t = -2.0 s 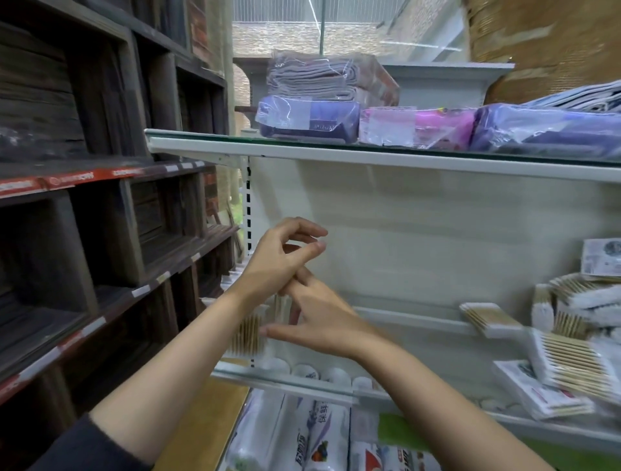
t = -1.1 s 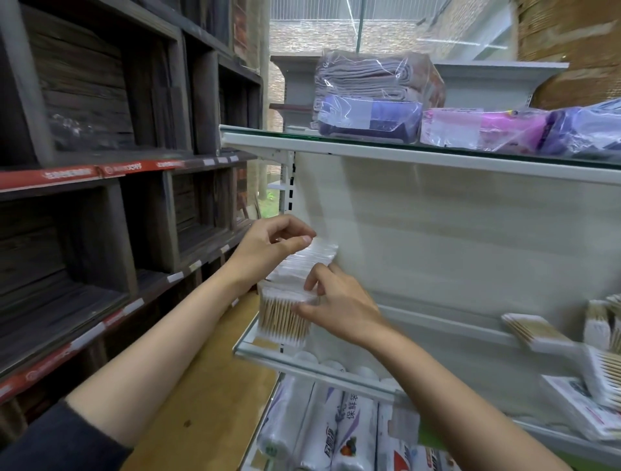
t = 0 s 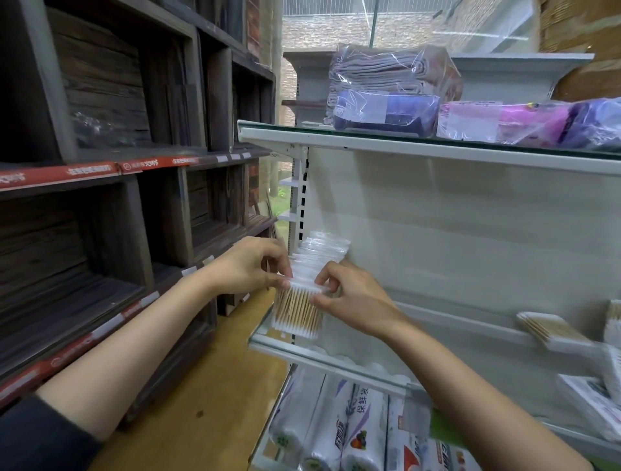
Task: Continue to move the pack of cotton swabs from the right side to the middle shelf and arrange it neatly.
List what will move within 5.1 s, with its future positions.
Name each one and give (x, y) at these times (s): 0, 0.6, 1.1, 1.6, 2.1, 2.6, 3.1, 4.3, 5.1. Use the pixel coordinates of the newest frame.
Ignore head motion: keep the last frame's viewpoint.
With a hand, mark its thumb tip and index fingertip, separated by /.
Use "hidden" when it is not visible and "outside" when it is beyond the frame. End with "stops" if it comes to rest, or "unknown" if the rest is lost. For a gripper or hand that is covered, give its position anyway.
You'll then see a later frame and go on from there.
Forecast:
clear bag of cotton swabs: (298, 309) (325, 308) (386, 278) (375, 268) (375, 279) (365, 268) (367, 265) hidden hidden
clear bag of cotton swabs: hidden (300, 303) (300, 303) (300, 303) (300, 303) (300, 303) (304, 303) (370, 264) (377, 266)
left hand: (292, 285)/(292, 278) (314, 276)/(316, 269) (340, 259)/(341, 252) (327, 259)/(327, 256) (377, 245)/(379, 239) (332, 243)/(336, 243) (312, 276)/(316, 274) (289, 259)/(301, 257) (384, 247)/(394, 240)
right hand: (308, 293)/(316, 283) (336, 293)/(344, 287) (398, 269)/(403, 262) (382, 258)/(384, 245) (375, 265)/(379, 271) (373, 256)/(371, 252) (371, 245)/(364, 237) (298, 293)/(311, 270) (369, 272)/(381, 254)

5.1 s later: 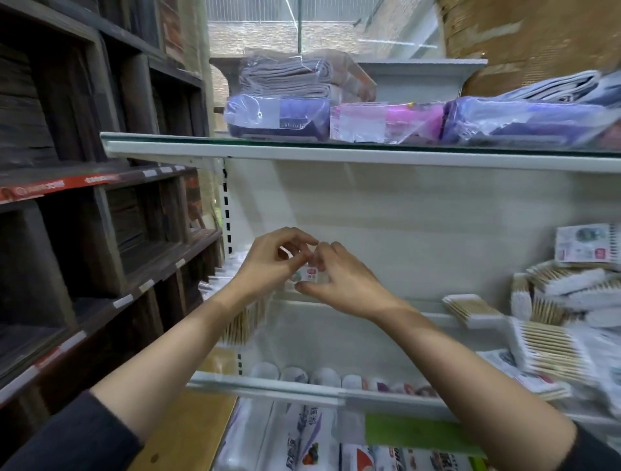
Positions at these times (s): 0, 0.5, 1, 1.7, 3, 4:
clear bag of cotton swabs: (474, 311) (474, 311) (474, 311) (456, 308) (391, 275) (402, 248)
left hand: (309, 253)/(317, 245) (273, 233)/(282, 228) (274, 244)/(283, 242) (397, 273)/(405, 272) (382, 260)/(385, 259) (404, 269)/(398, 263)
right hand: (295, 282)/(308, 260) (228, 301)/(239, 296) (253, 283)/(267, 280) (454, 303)/(456, 290) (395, 263)/(391, 260) (413, 252)/(403, 265)

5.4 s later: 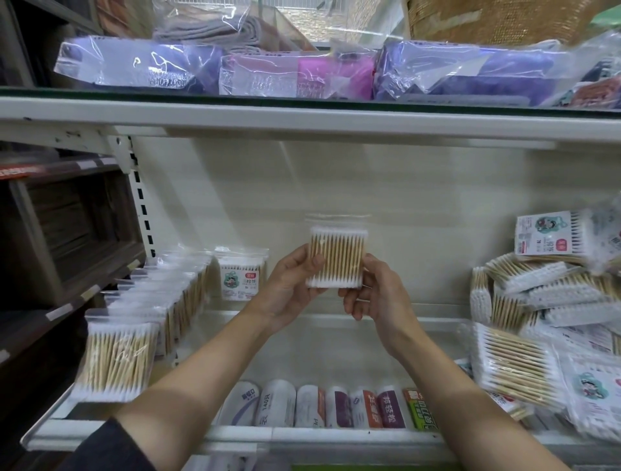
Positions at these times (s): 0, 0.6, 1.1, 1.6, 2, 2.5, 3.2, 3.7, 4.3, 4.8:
clear bag of cotton swabs: (338, 255) (330, 259) (335, 249) (334, 249) (320, 262) (225, 289) stops
clear bag of cotton swabs: (519, 367) (519, 367) (519, 367) (519, 367) (519, 367) (519, 367) (519, 367) (494, 348) (333, 238) (337, 242)
left hand: (328, 258)/(339, 249) (334, 271)/(338, 260) (318, 242)/(343, 250) (313, 243)/(338, 248) (302, 255)/(304, 231) (200, 209)/(204, 192) (397, 288)/(403, 279) (471, 325)/(453, 311) (333, 257)/(333, 247) (318, 249)/(321, 251)
right hand: (362, 255)/(341, 273) (332, 269)/(336, 266) (352, 250)/(349, 270) (352, 254)/(344, 267) (331, 272)/(343, 272) (242, 292)/(250, 292) (420, 266)/(407, 257) (453, 276)/(442, 274) (359, 242)/(344, 257) (363, 250)/(349, 267)

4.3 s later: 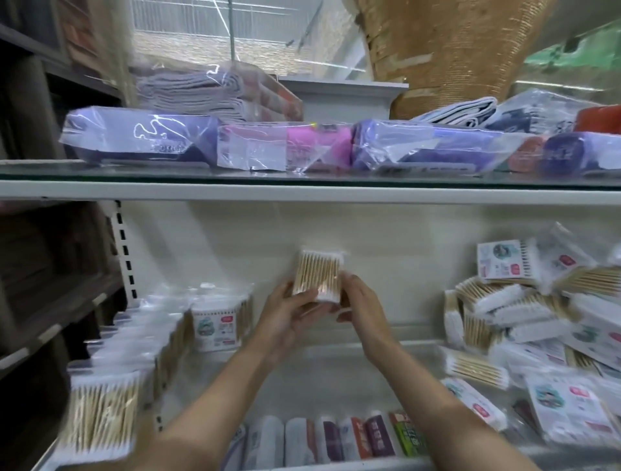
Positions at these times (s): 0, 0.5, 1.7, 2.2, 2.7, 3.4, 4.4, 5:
clear bag of cotton swabs: (319, 275) (324, 280) (337, 290) (336, 285) (323, 300) (327, 295) (325, 297) (321, 298)
left hand: (319, 289)/(318, 279) (304, 283)/(307, 284) (324, 290)/(325, 289) (318, 287)/(324, 286) (313, 292)/(317, 288) (312, 285)/(318, 281) (316, 290)/(309, 287) (304, 276)/(318, 278)
right hand: (342, 273)/(328, 288) (346, 281)/(334, 299) (355, 275)/(334, 302) (351, 278)/(320, 291) (327, 298)/(329, 297) (327, 297)/(336, 296) (317, 307)/(319, 286) (333, 289)/(320, 295)

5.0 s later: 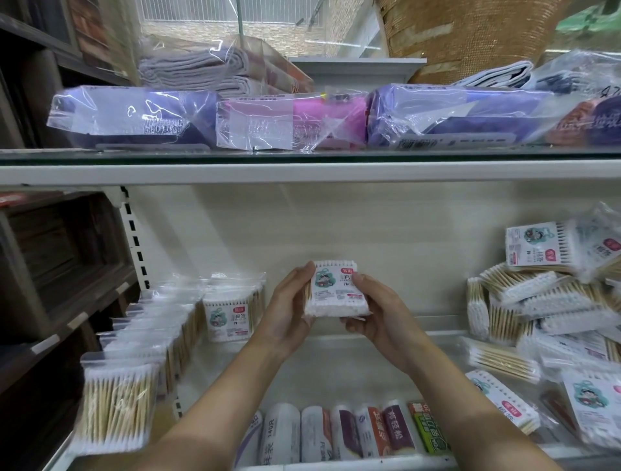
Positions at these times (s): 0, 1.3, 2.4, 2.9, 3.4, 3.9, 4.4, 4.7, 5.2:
clear bag of cotton swabs: (335, 288) (328, 286) (223, 327) stops
clear bag of cotton swabs: (504, 401) (504, 401) hidden (483, 404) (325, 283) (324, 287) (326, 290) (329, 293) (337, 285)
left hand: (316, 266)/(331, 267) (294, 255)/(327, 261) (330, 284)/(326, 281) (461, 385)/(442, 374) (321, 299)/(313, 284) (306, 273)/(322, 273) (313, 284)/(332, 277) (311, 278)/(326, 280) (310, 274)/(330, 283)
right hand: (348, 278)/(333, 285) (345, 281)/(350, 288) (350, 290)/(346, 283) (428, 294)/(420, 292) (351, 273)/(347, 281) (339, 285)/(342, 295) (349, 284)/(346, 292) (340, 298)/(328, 287) (336, 295)/(329, 292)

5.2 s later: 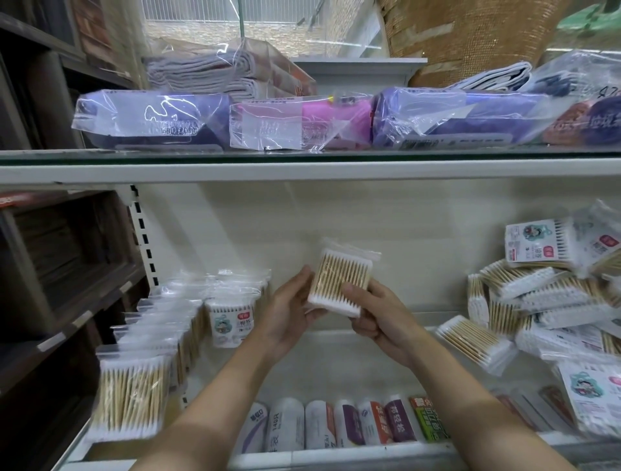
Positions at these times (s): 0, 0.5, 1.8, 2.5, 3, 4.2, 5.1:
clear bag of cotton swabs: (342, 281) (339, 282) (258, 328) (229, 337) stops
clear bag of cotton swabs: (475, 343) (475, 343) (475, 343) (475, 343) (457, 312) (361, 282) (367, 275)
left hand: (315, 270)/(334, 279) (321, 285)/(329, 279) (261, 221)/(261, 209) (376, 278)/(377, 274) (411, 306)/(408, 295) (344, 282)/(345, 279) (354, 286)/(350, 274)
right hand: (340, 290)/(334, 288) (350, 281)/(345, 283) (270, 327)/(270, 328) (377, 320)/(375, 314) (437, 301)/(438, 305) (374, 278)/(357, 283) (387, 269)/(360, 278)

